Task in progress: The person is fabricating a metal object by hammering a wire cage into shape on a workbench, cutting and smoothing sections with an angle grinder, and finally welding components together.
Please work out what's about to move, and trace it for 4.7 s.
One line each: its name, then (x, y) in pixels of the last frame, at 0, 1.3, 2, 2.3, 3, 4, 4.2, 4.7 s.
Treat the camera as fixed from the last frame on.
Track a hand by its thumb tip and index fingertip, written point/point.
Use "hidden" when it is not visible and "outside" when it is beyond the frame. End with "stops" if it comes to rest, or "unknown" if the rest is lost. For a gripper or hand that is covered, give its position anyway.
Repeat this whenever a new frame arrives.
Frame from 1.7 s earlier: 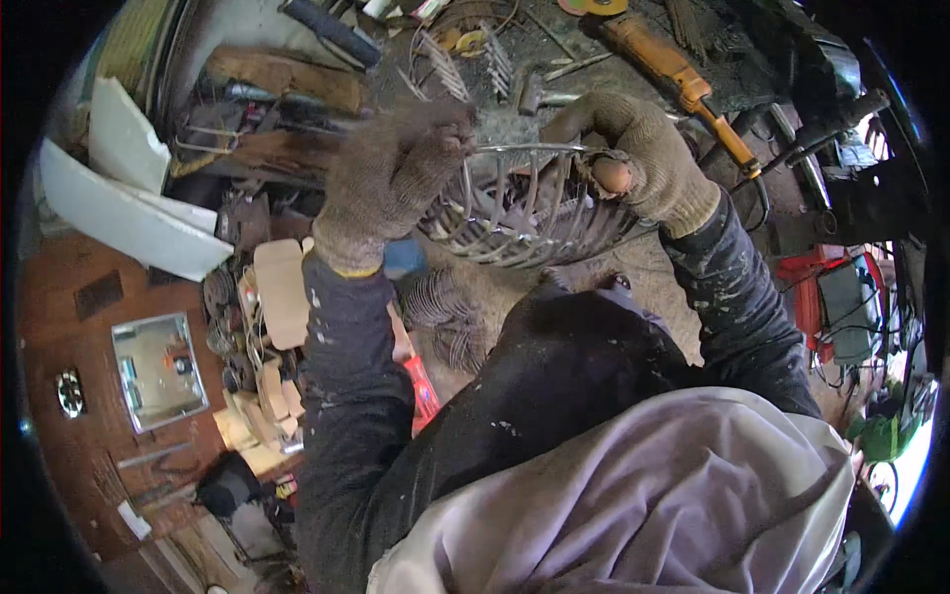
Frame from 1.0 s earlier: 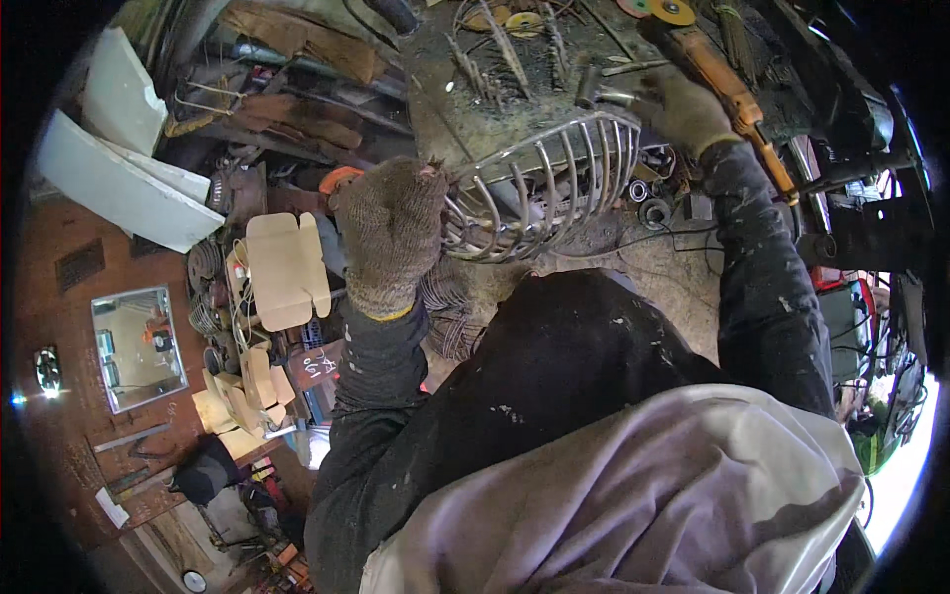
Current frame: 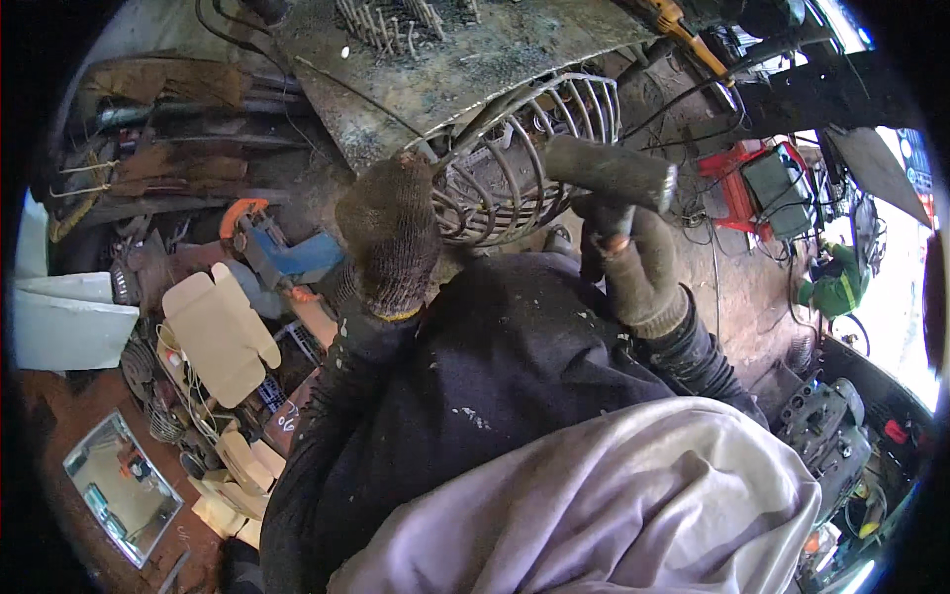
curved metal wire cage: (517, 160) (646, 170) (640, 166) (604, 156) (619, 163) (655, 173) stops
steel-handled hammer: (613, 211) (701, 229) (785, 217) (713, 210) (750, 178) (730, 175) (728, 174) (720, 171)
left hand: (410, 185)/(410, 152) (581, 160)/(556, 147) (562, 135)/(544, 123) (520, 140)/(531, 95) (500, 147)/(498, 116) (612, 138)/(610, 136) (604, 141)/(602, 138) (627, 214)/(597, 164)
right hand: (605, 235)/(590, 199) (691, 265)/(687, 226) (764, 240)/(741, 198) (704, 233)/(700, 195) (743, 171)/(722, 160) (721, 157)/(703, 151) (719, 154)/(701, 150) (718, 152)/(696, 145)

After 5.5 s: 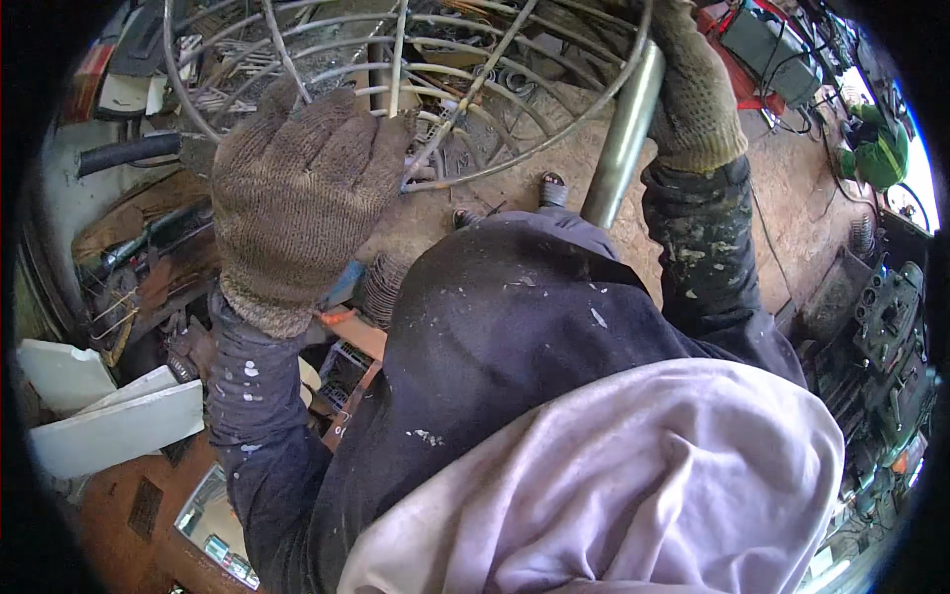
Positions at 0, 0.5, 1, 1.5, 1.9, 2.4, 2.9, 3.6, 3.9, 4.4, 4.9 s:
curved metal wire cage: (408, 71) (382, 96) (466, 101) (462, 102) (443, 115) (436, 133) (407, 86) (307, 85) (268, 108) (268, 129) (271, 133)
steel-handled hammer: (638, 92) (662, 79) (629, 57) (627, 65) (624, 74) (613, 80) (619, 83) (661, 22) (586, 101) (548, 109) (570, 115)
left hand: (366, 162)/(392, 123) (322, 181)/(334, 133) (354, 197)/(340, 135) (361, 185)/(330, 124) (327, 179)/(308, 142) (329, 190)/(307, 157) (426, 204)/(419, 161) (297, 154)/(276, 125) (268, 157)/(225, 140) (269, 181)/(204, 167) (250, 179)/(175, 182)
right hand: (664, 3)/outside (681, 24)/(667, 26) (625, 3)/(597, 11) (603, 45)/(586, 53) (598, 57)/(585, 69) (582, 69)/(574, 80) (603, 34)/(581, 69) (601, 24)/(605, 18) (536, 133)/(541, 90) (458, 170)/(483, 113) (486, 157)/(495, 100)

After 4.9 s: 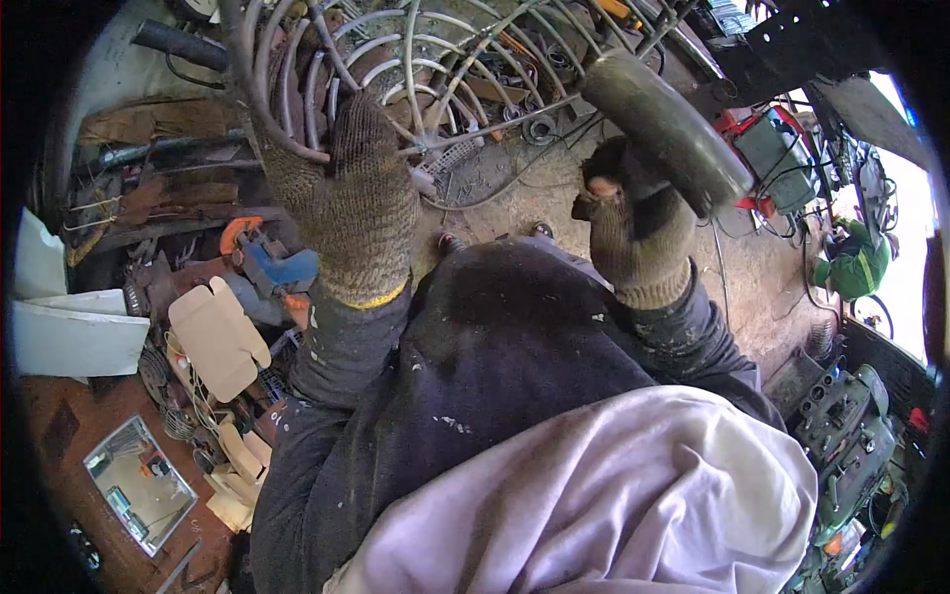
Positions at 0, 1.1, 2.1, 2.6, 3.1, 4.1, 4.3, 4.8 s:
curved metal wire cage: (423, 71) (551, 137) (566, 157) (584, 153) (544, 125) (509, 103) (515, 114) (506, 123)
steel-handled hammer: (647, 166) (703, 119) (689, 143) (690, 147) (683, 164) (640, 168) (631, 166) (698, 180)
left hand: (379, 100)/(300, 61) (409, 121)/(476, 128) (486, 136)/(504, 124) (498, 176)/(482, 144) (483, 123)/(462, 125) (386, 87)/(397, 99) (450, 103)/(437, 108) (462, 127)/(441, 126)
right hand: (574, 176)/(593, 136) (694, 99)/(677, 83) (677, 117)/(660, 115) (689, 114)/(666, 111) (645, 161)/(655, 119) (633, 172)/(619, 157) (619, 180)/(605, 147) (650, 195)/(635, 142)

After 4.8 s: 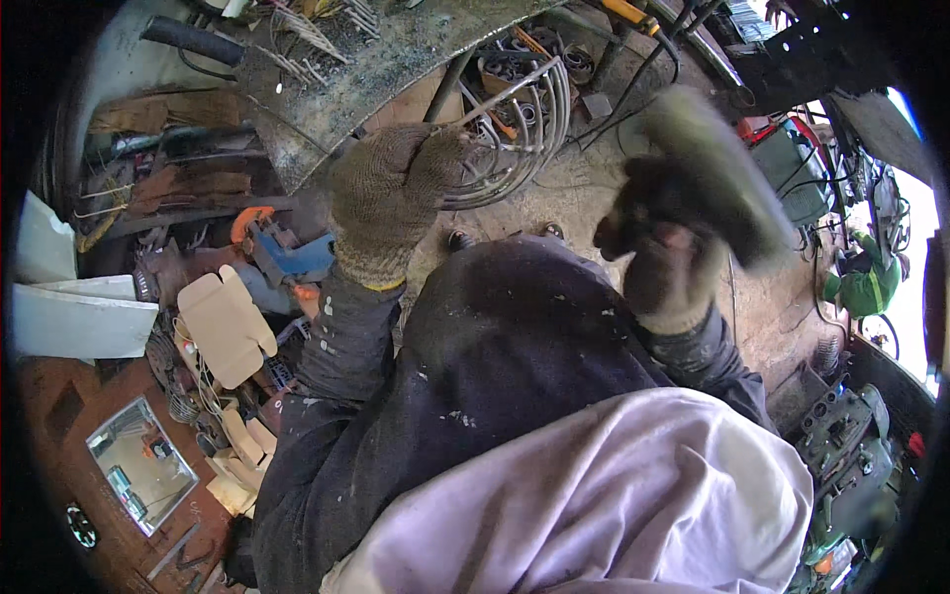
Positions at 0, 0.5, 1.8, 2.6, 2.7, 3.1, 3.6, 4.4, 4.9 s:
curved metal wire cage: (505, 134) (514, 127) (508, 120) (494, 124) (494, 126) (511, 136) (527, 159) (503, 175) (489, 178)
steel-handled hammer: (698, 200) (737, 198) (693, 149) (599, 175) (627, 160) (607, 172) (677, 166) (586, 202) (608, 164)
left hand: (459, 138)/(439, 136) (452, 124)/(430, 130) (430, 113)/(416, 117) (439, 119)/(413, 125) (439, 116)/(416, 124) (444, 129)/(430, 137) (391, 167)/(394, 131) (446, 136)/(427, 107) (427, 117)/(425, 100)
right hand: (645, 216)/(636, 157) (685, 215)/(661, 148) (672, 165)/(632, 122) (568, 180)/(574, 140) (597, 176)/(604, 135) (586, 199)/(593, 152) (652, 157)/(654, 144) (559, 231)/(574, 178) (583, 181)/(582, 141)

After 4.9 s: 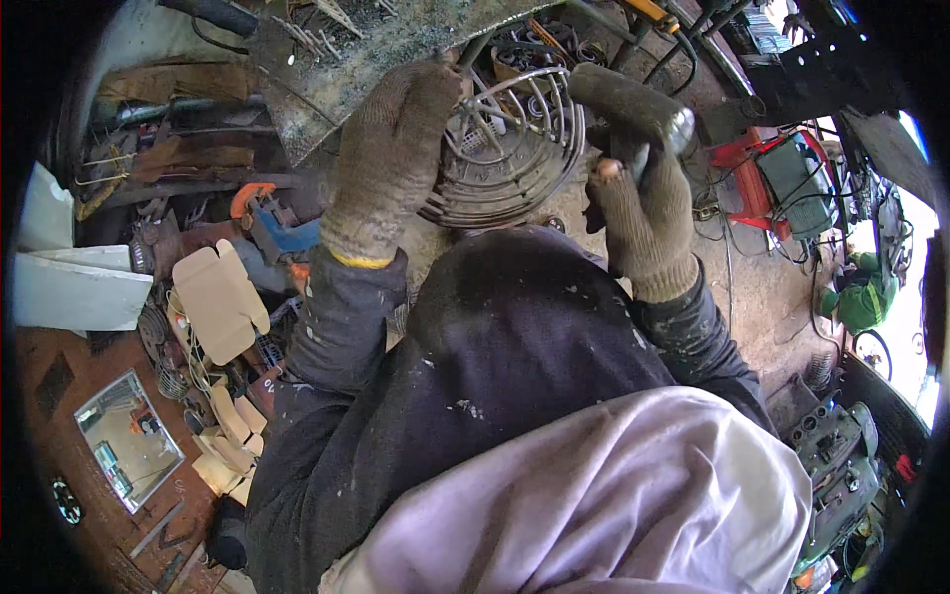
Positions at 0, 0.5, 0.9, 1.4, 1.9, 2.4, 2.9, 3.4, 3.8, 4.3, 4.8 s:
curved metal wire cage: (505, 151) (483, 156) (501, 161) (497, 137) (499, 133) (494, 124) (484, 136) (513, 131) (527, 131) (525, 147) (524, 147)
steel-handled hammer: (626, 148) (600, 155) (575, 168) (612, 166) (641, 167) (629, 147) (547, 153) (648, 138) (634, 145) (618, 148) (619, 146)
left hand: (448, 83)/(445, 69) (391, 64)/(447, 73) (463, 105)/(456, 91) (451, 99)/(433, 85) (429, 80)/(414, 61) (416, 74)/(404, 57) (414, 80)/(409, 68) (395, 90)/(406, 78) (433, 107)/(450, 69) (429, 113)/(433, 83) (475, 128)/(498, 102)
right hand: (601, 161)/(601, 124) (580, 168)/(579, 152) (555, 190)/(576, 153) (580, 193)/(590, 156) (584, 170)/(599, 121) (592, 157)/(593, 112) (542, 174)/(562, 131) (647, 112)/(637, 114) (643, 112)/(616, 113) (619, 111)/(600, 113) (614, 116)/(599, 117)

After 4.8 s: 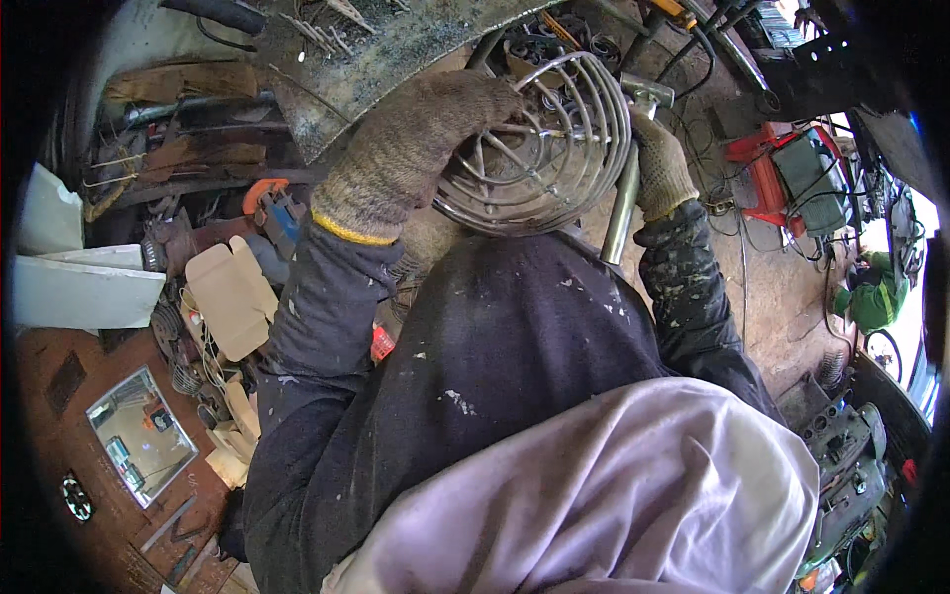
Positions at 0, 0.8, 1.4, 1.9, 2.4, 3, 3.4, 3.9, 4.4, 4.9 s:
curved metal wire cage: (540, 146) (516, 132) (314, 110) (261, 100) (310, 94) (328, 97) (351, 98) (351, 105) (326, 102) (317, 101)
steel-handled hammer: (635, 143) (625, 89) outside stops
left hand: (491, 129)/(514, 102) (453, 86)/(487, 95) (223, 182)/(252, 122) (229, 163)/(240, 115) (252, 148)/(280, 104) (269, 154)/(309, 123) (284, 150)/(315, 131) (288, 150)/(305, 129) (264, 159)/(276, 136) (241, 169)/(255, 139)
right hand: (631, 112)/(615, 113) (601, 53)/(588, 36) outside outside (422, 35)/(398, 47) (427, 44)/(401, 50) (427, 47)/(404, 52) (424, 53)/(401, 57) (425, 48)/(401, 52) (413, 70)/(416, 55)

